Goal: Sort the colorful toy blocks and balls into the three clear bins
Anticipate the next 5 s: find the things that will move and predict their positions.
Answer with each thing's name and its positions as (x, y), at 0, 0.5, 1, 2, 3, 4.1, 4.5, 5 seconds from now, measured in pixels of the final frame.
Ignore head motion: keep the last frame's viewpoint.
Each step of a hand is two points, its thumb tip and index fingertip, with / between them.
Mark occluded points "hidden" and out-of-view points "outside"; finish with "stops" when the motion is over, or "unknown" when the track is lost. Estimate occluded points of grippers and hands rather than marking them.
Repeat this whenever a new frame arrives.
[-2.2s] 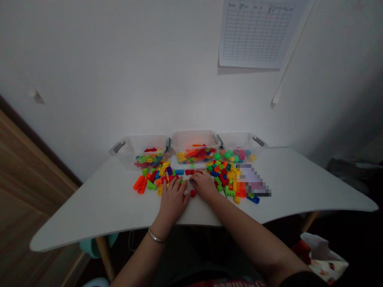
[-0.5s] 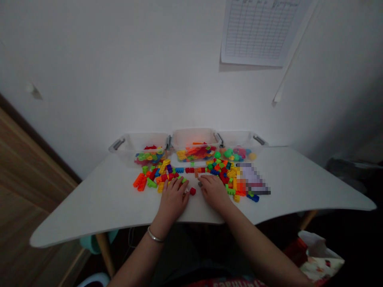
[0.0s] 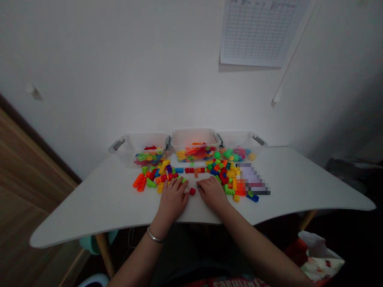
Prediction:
small gray block: (199, 185) (201, 185) (243, 148) hidden hidden hidden hidden hidden
dark blue rectangular block: (254, 198) (254, 198) (254, 198) (254, 198) (252, 195) (230, 177) (201, 180) (197, 178)
right hand: (200, 188)/(196, 184) (202, 187)/(199, 188) (237, 145)/(235, 142) (239, 150)/(236, 147) (244, 192)/(242, 188) (226, 177)/(224, 175) (202, 181)/(197, 179) (209, 178)/(204, 174)

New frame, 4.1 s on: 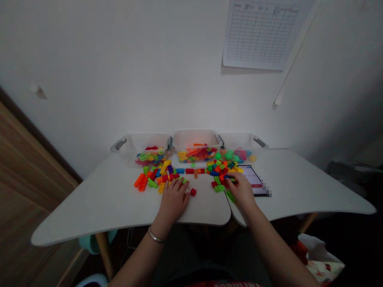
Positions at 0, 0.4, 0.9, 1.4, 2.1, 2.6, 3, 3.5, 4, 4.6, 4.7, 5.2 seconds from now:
dark blue rectangular block: (232, 179) (202, 180) (199, 179) stops
small green toy piece: hidden hidden (208, 182) (207, 181) (192, 181) (174, 159) (155, 147) hidden hidden hidden hidden hidden
left hand: (187, 192)/(189, 183) (187, 192)/(189, 183) (187, 192)/(189, 182) (191, 192)/(191, 183) (195, 184)/(197, 182) (178, 161)/(177, 158) (157, 146)/(157, 145) (159, 149)/(158, 149) (187, 185)/(183, 171) (174, 194)/(178, 187) (174, 193)/(178, 187) (175, 189)/(180, 180)
right hand: (227, 178)/(225, 176) (204, 182)/(198, 179) (210, 179)/(205, 175) (208, 181)/(204, 181) (197, 188)/(191, 184) (197, 188)/(193, 183) (197, 188)/(193, 189) (197, 189)/(193, 189) (194, 193)/(192, 184) (197, 188)/(193, 184) stops

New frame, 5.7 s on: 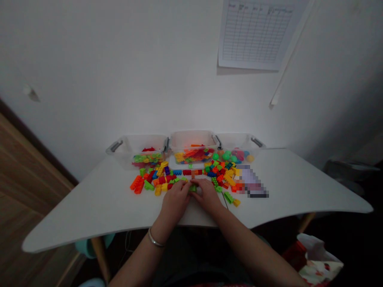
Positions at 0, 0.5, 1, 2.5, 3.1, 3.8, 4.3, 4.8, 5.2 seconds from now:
dark blue rectangular block: (195, 181) (195, 181) (195, 181) (195, 183) (203, 173) (211, 143) (209, 143) (208, 147) hidden
long lime green block: (193, 188) (211, 154) (211, 144) (210, 146) (210, 146) hidden hidden hidden hidden
right hand: (192, 191)/(190, 182) (212, 157)/(216, 154) (215, 143)/(210, 141) (197, 185)/(197, 181) (205, 174)/(202, 171) (214, 145)/(213, 141) (213, 142)/(213, 144) (214, 150)/(211, 140) (195, 188)/(189, 179)

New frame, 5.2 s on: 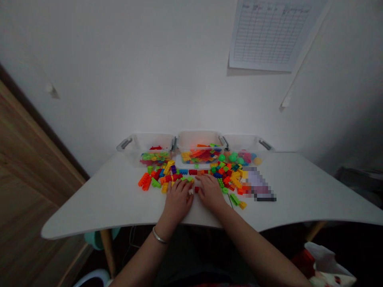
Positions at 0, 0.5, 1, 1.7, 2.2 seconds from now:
small red square block: (197, 190) (200, 186) (200, 187) (219, 142) hidden
right hand: (202, 188)/(196, 178) (200, 187)/(197, 183) (200, 189)/(197, 184) (214, 142)/(213, 138) (213, 145)/(212, 143)

